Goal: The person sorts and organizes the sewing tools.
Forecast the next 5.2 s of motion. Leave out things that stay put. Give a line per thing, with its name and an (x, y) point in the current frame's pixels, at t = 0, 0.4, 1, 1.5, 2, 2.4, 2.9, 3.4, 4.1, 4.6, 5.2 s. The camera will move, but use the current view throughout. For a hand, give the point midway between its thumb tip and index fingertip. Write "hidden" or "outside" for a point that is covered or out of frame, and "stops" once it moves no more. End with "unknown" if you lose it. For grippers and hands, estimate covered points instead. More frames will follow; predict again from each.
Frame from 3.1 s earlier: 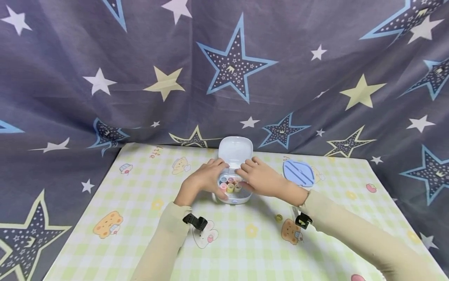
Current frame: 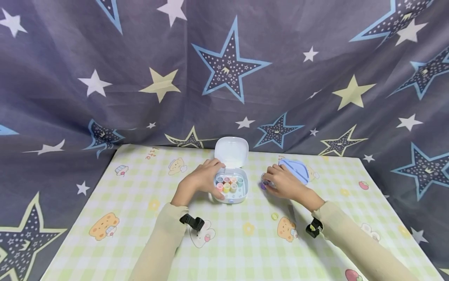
purple thread spool: (262, 186) (263, 185) (263, 186) (263, 185) (263, 180) (259, 174) (252, 176) (246, 179) (241, 184) stops
right hand: (258, 183) (259, 183) (259, 184) (259, 183) (260, 178) (256, 172) (249, 173) (243, 176) (236, 182) stops

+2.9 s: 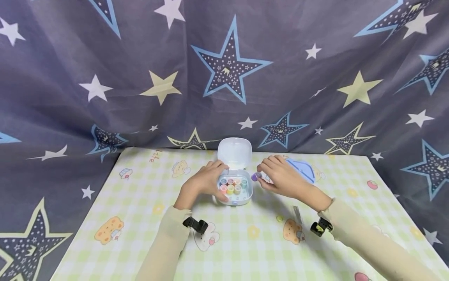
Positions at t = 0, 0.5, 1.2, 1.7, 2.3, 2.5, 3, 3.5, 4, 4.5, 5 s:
purple thread spool: (255, 177) (249, 181) (244, 186) stops
right hand: (252, 174) (246, 178) (239, 184) stops

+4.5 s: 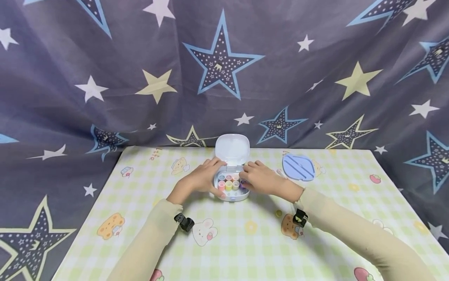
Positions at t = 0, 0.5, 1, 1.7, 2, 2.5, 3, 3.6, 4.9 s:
right hand: (237, 182) (237, 182) (237, 183) (237, 183) (237, 183) (236, 183) (248, 169) (290, 156) (295, 167)

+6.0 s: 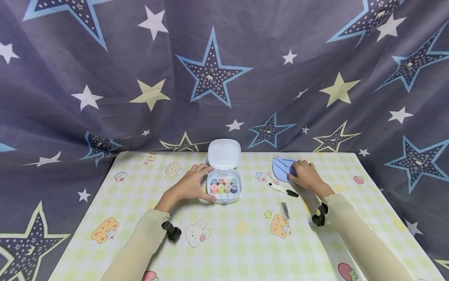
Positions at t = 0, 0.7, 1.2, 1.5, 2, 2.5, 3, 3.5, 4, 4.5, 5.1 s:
blue divider tray: (286, 169) (286, 169) (287, 169) (285, 165) (264, 165) (235, 172) (226, 177) (222, 181) stops
right hand: (285, 170) (285, 170) (287, 171) (283, 168) (263, 166) (238, 175) (228, 180) (224, 183) stops

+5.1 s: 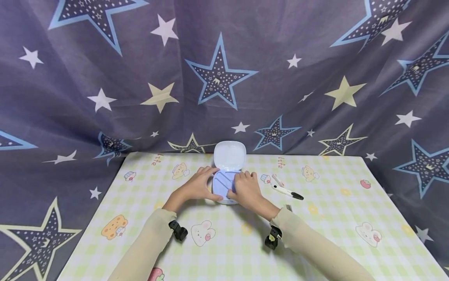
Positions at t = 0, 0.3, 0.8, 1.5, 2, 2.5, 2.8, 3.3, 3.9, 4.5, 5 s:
right hand: (228, 186) (229, 185) (227, 185) (228, 186) (227, 186) (233, 172) (251, 162) (273, 178) (282, 189) stops

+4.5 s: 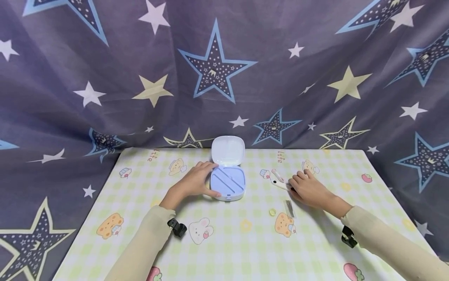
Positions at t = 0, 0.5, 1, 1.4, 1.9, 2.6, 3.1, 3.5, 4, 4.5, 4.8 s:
white thread snips with black tip: (282, 185) (282, 186) (282, 186) (274, 178) (258, 172) (234, 172) (227, 175) (227, 175) stops
right hand: (284, 187) (283, 187) (283, 186) (276, 181) (257, 175) (237, 178) (231, 181) (229, 181) stops

